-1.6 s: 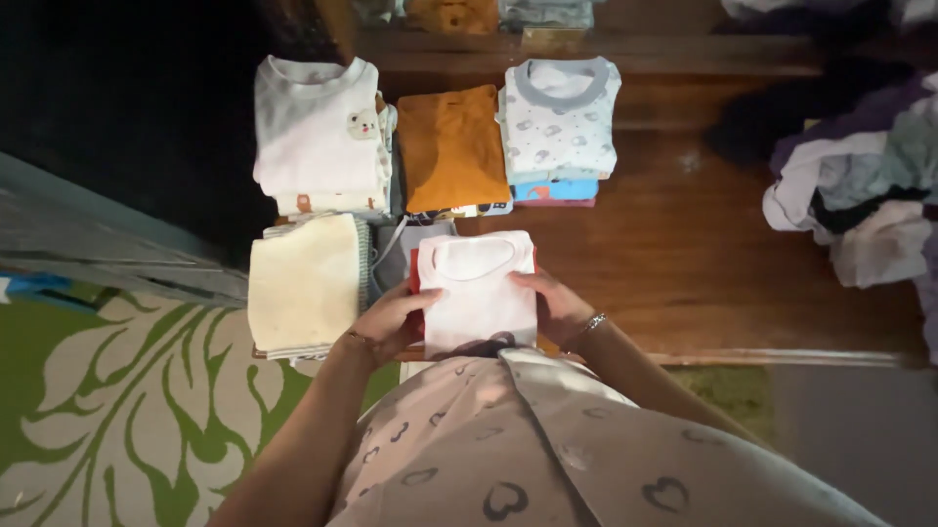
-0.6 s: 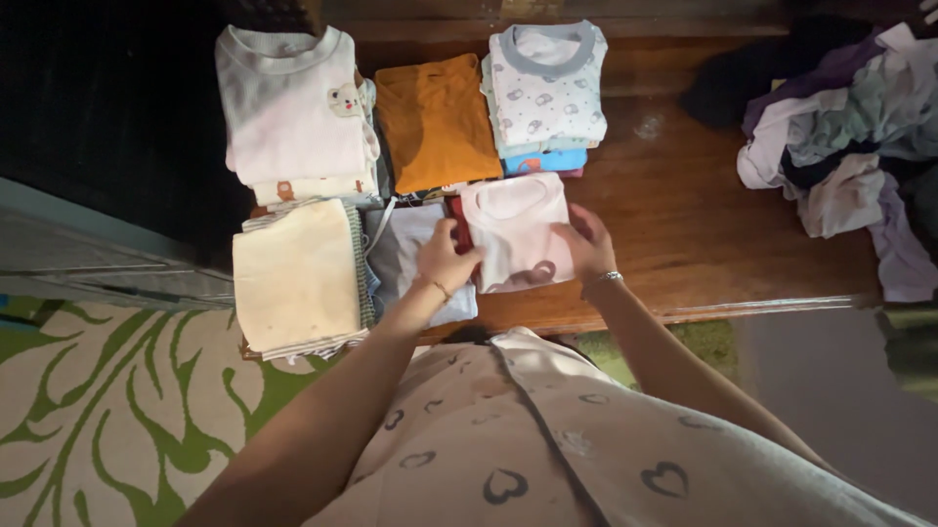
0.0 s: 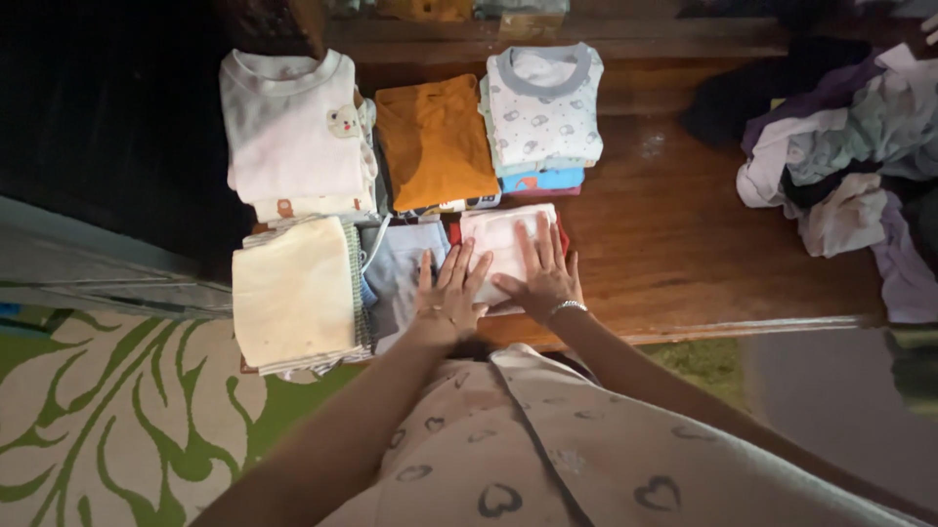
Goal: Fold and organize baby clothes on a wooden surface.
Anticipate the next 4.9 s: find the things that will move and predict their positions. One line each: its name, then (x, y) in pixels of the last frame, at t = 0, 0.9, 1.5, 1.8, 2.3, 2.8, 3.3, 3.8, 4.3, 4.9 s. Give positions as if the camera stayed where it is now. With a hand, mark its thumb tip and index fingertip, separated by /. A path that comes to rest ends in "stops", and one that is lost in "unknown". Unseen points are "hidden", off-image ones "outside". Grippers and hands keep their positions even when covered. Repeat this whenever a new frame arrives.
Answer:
folded white bear shirt stacked on red garment: (509, 253) outside stops
navy T-shirt with yellow surfer print: (750, 94) (750, 94) (750, 94) (750, 94) (750, 94) (817, 72) (845, 12) (811, 48) (872, 55) (891, 19)
crumpled pale pink garment: (846, 215) (846, 215) (846, 215) (898, 248) outside outside hidden hidden hidden hidden
left hand: (484, 310)/(485, 253) (587, 281)/(598, 257) (801, 295)/(821, 280) (823, 291)/(836, 281) (854, 262)/(869, 253) (922, 182)/(924, 150) outside outside outside outside
right hand: (493, 279)/(522, 221) (623, 263)/(610, 234) (856, 263)/(847, 247) (908, 267)/outside outside outside outside outside outside outside

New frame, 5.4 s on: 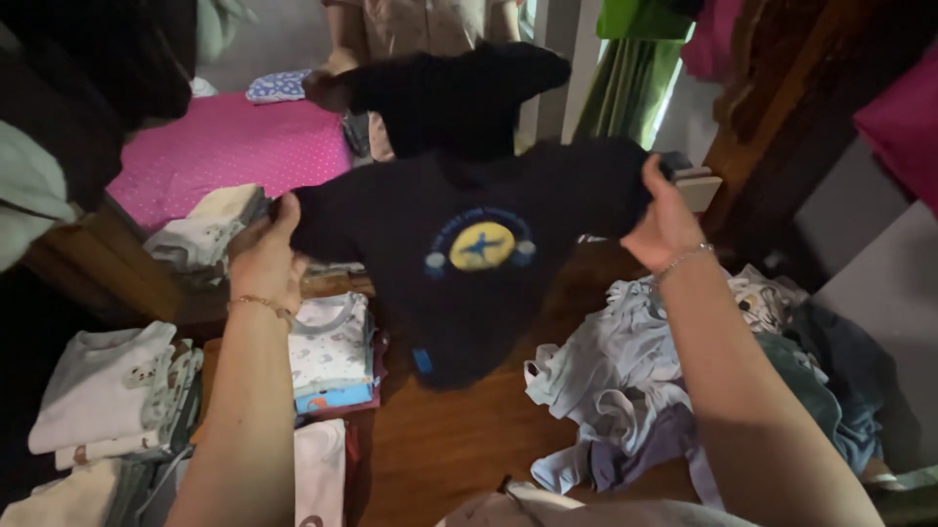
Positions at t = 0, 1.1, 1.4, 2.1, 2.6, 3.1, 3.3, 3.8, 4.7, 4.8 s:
navy T-shirt with yellow surfer print: (469, 249) (445, 255) (461, 278) (441, 243) (446, 206) (461, 255) (496, 247) (464, 389) (455, 427) (448, 427)
left hand: (292, 199)/(290, 208) (233, 205)/(244, 186) (247, 230)/(269, 206) (211, 226)/(206, 170) (191, 178)/(189, 150) (253, 188)/(245, 170) (291, 221)/(286, 198) (366, 442)/(364, 428) (358, 511)/(336, 485) (346, 500)/(337, 474)
right hand: (652, 151)/(612, 153) (661, 133)/(619, 143) (672, 143)/(629, 147) (679, 140)/(636, 135) (675, 96)/(625, 107) (672, 146)/(644, 157) (796, 186)/(685, 173) (537, 523)/(516, 474) (504, 490)/(501, 451) (532, 469)/(531, 460)

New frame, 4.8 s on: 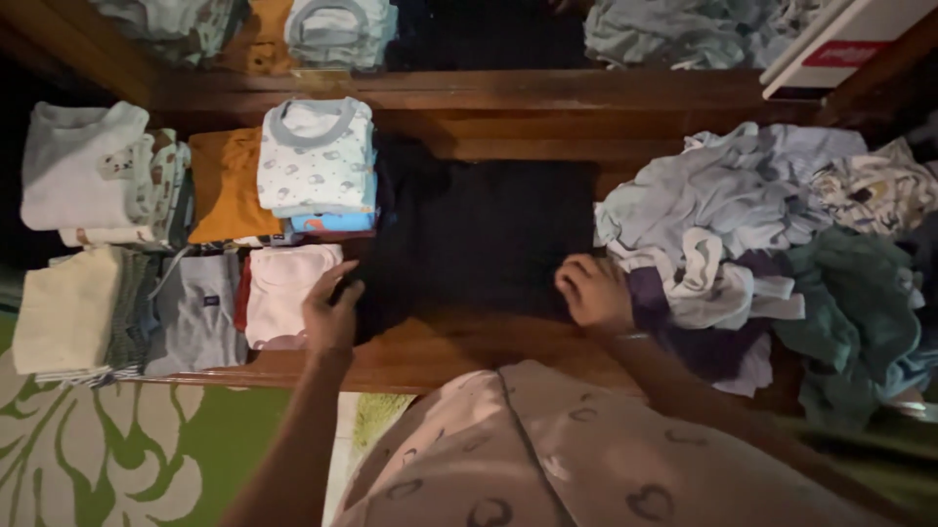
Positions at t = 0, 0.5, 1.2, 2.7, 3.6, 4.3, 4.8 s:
navy T-shirt with yellow surfer print: (469, 239) (463, 230) (475, 260) (487, 290) (499, 282) (481, 311) (499, 311)
left hand: (361, 289)/(351, 264) (349, 284)/(343, 255) (363, 287)/(365, 298) (387, 301)/(371, 302) (407, 226)/(423, 204) (430, 296)/(420, 269) (444, 310)/(439, 281)
right hand: (552, 287)/(552, 278) (577, 280)/(575, 268) (596, 272)/(600, 283) (586, 309)/(607, 299) (608, 262)/(597, 246) (530, 309)/(531, 273) (575, 309)/(589, 275)

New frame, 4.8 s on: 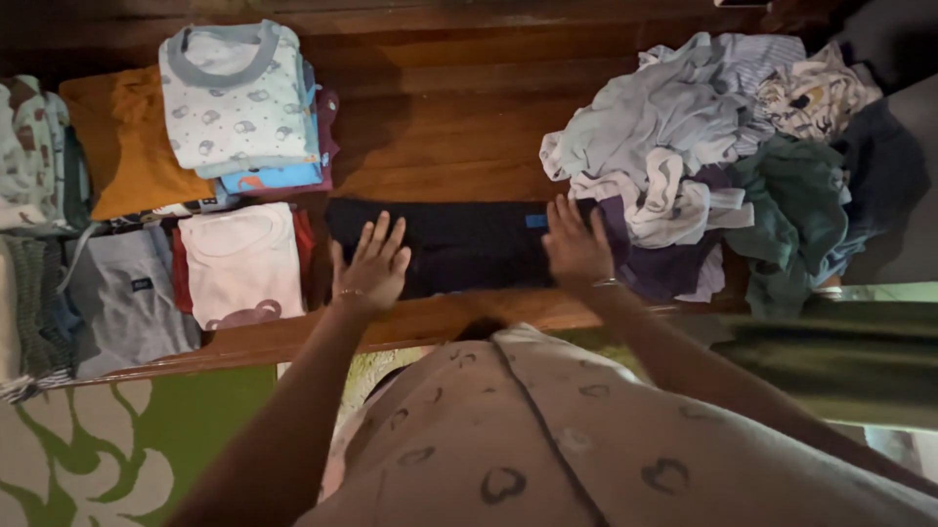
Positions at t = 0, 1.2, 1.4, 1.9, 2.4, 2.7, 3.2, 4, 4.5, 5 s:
navy T-shirt with yellow surfer print: (466, 246) (399, 237) (395, 245) (411, 247) (376, 179) (433, 222) (437, 227) (423, 272) (364, 258) (221, 295)
left hand: (406, 250)/(398, 220) (350, 222)/(361, 196) (356, 239)/(363, 217) (391, 258)/(377, 215) (353, 192)/(386, 178) (353, 238)/(385, 235) (407, 270)/(395, 268) (387, 260)/(397, 251) (304, 236)/(320, 218) (143, 275)/(183, 249)
right hand: (543, 239)/(556, 202) (439, 229)/(444, 193) (426, 251)/(436, 205) (428, 266)/(448, 209) (410, 208)/(394, 171) (458, 307)/(436, 294) (484, 260)/(494, 246) (445, 269)/(434, 278) (421, 197)/(393, 213) (294, 224)/(273, 242)

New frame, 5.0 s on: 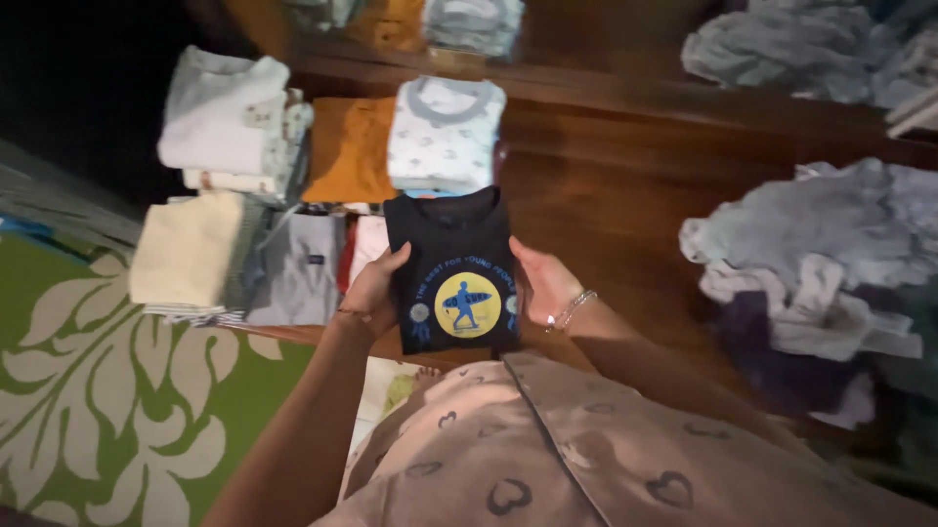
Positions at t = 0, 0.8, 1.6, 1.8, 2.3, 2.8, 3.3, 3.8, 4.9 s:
navy T-shirt with yellow surfer print: (453, 274) (281, 285) (304, 132) (304, 127) (304, 127) (304, 127) (304, 127) (304, 127) (296, 202)
left hand: (407, 240)/(426, 232) (243, 261)/(270, 248) (292, 152)/(285, 100) (298, 159)/(291, 113) (310, 213)/(292, 166) (407, 234)/(408, 220) (532, 265)/(538, 253) (356, 202)/(354, 203) (279, 268)/(289, 267)
right hand: (513, 237)/(487, 248) (345, 250)/(320, 255) (330, 166)/(342, 121) (316, 177)/(316, 132) (321, 241)/(323, 181) (428, 244)/(421, 232) (549, 273)/(551, 255) (437, 273)/(432, 264) (336, 166)/(299, 162)

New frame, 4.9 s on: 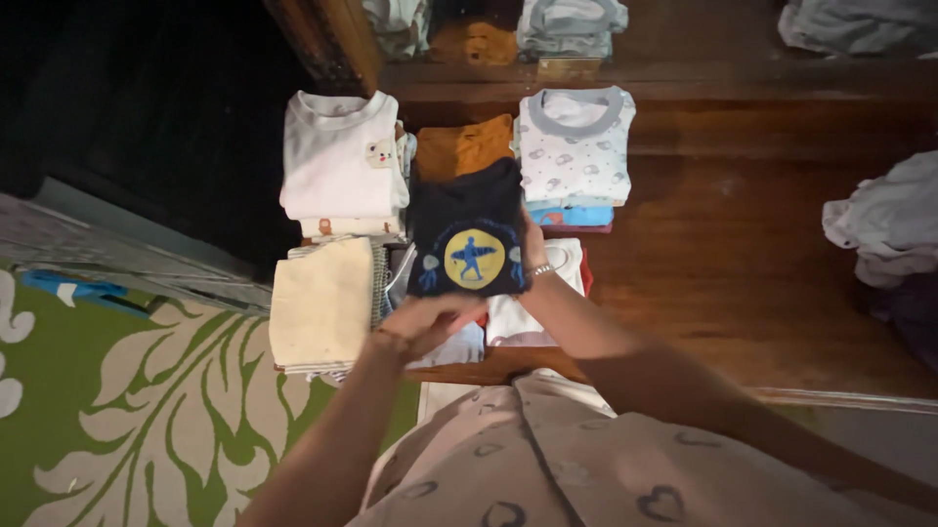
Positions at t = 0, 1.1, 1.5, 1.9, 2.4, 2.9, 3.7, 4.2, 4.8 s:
navy T-shirt with yellow surfer print: (467, 234) (478, 262) (461, 188) (460, 155) (462, 185) stops
folded orange shirt: (462, 149) (400, 216) (365, 254) (380, 226) (531, 303) (567, 314) (665, 315) (695, 303) (680, 308)
left hand: (468, 304)/(474, 302) (362, 238)/(380, 213) (334, 282)/(354, 257) (360, 257)/(380, 235) (447, 306)/(478, 307) (527, 311)/(515, 289) (623, 317)/(618, 290) (643, 312)/(625, 285) (644, 335)/(633, 303)
right hand: (516, 195)/(476, 194) (498, 232)/(479, 245) (473, 174)/(469, 181) (471, 189)/(483, 172) (556, 280)/(530, 278) (609, 307)/(616, 273) (704, 302)/(671, 299) (753, 288)/(715, 284) (716, 309)/(700, 298)

